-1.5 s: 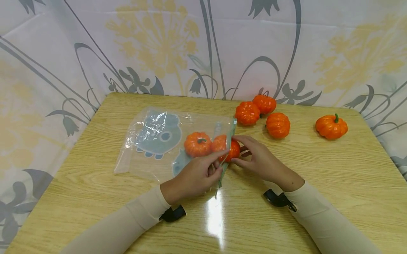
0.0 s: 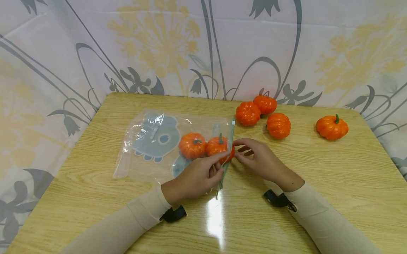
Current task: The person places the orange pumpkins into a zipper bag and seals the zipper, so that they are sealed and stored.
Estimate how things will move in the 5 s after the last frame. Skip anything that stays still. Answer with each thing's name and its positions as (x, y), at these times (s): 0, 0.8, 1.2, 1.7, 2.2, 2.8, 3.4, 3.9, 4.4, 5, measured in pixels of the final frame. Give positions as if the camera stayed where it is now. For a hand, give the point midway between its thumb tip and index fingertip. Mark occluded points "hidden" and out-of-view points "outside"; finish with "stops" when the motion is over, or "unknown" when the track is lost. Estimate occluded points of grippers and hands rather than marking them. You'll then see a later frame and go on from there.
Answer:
small orange pumpkin: (279, 126) (279, 126) (279, 126) (276, 126) (277, 126) (282, 127) (285, 128) (279, 129) (269, 132) (259, 136)
right hand: (235, 149) (249, 138) (256, 133) (265, 128) (270, 128) (277, 126) (281, 128) (276, 126) (266, 128) (260, 130)

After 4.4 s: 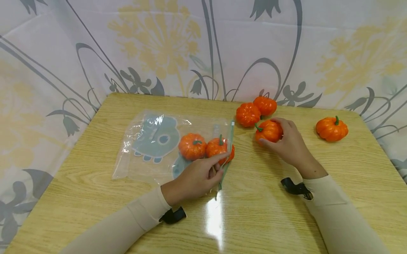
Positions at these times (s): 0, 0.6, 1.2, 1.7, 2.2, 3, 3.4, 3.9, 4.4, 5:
small orange pumpkin: (269, 133) (259, 137) (250, 142) (246, 146) (241, 148) (233, 150) (231, 149) (229, 148) (227, 146) (222, 146)
right hand: (266, 129) (260, 132) (252, 138) (250, 142) (243, 145) (239, 148) stops

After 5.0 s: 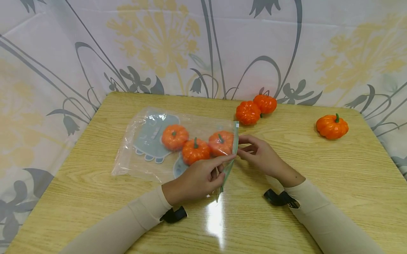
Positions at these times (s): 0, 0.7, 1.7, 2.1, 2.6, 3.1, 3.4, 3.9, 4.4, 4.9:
small orange pumpkin: (222, 144) (220, 144) (211, 143) stops
small orange pumpkin: (248, 113) (248, 113) (248, 113) (248, 113) (246, 114) (246, 114) (247, 116) (250, 118) (252, 124) (254, 130)
right hand: (236, 145) (235, 146) (248, 129) (248, 118) (241, 114) (241, 116) (242, 118) (245, 119) (247, 123) (249, 127)

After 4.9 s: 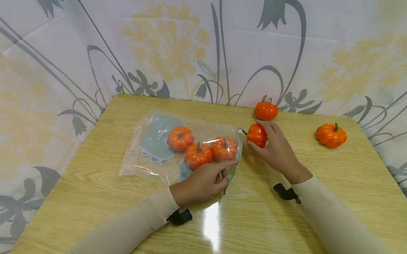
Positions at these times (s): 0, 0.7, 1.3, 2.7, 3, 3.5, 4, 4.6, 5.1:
small orange pumpkin: (258, 135) (257, 143) (253, 147) (242, 153) (242, 154) (241, 155) (238, 157) (234, 159) (231, 159)
right hand: (253, 132) (257, 138) (257, 143) (249, 152) (248, 154) (247, 155) (245, 157) (242, 159) (238, 158)

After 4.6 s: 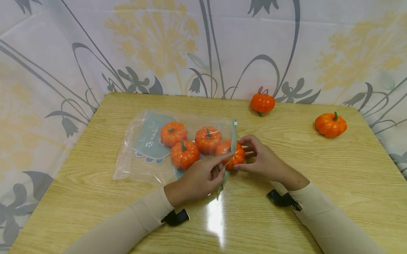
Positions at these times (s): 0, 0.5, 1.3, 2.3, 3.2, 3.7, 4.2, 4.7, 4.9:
small orange pumpkin: (230, 155) (226, 155) (223, 155) (218, 155) stops
right hand: (238, 155) (234, 154) (234, 156) (259, 123) (257, 109) stops

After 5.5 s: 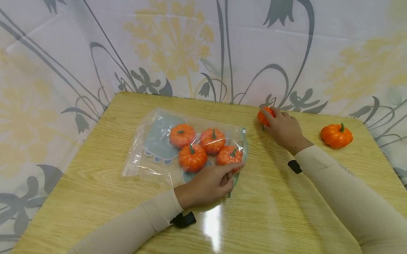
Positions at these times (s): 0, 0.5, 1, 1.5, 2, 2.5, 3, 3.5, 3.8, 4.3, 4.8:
small orange pumpkin: (268, 116) (268, 125) (265, 135) (263, 143) (261, 149) (258, 155) (253, 157) (251, 158) (249, 159) (245, 160) (242, 159)
right hand: (264, 119) (265, 127) (263, 136) (262, 143) (261, 146) (259, 148) (256, 150) (255, 152) (254, 152) (250, 154) (251, 155)

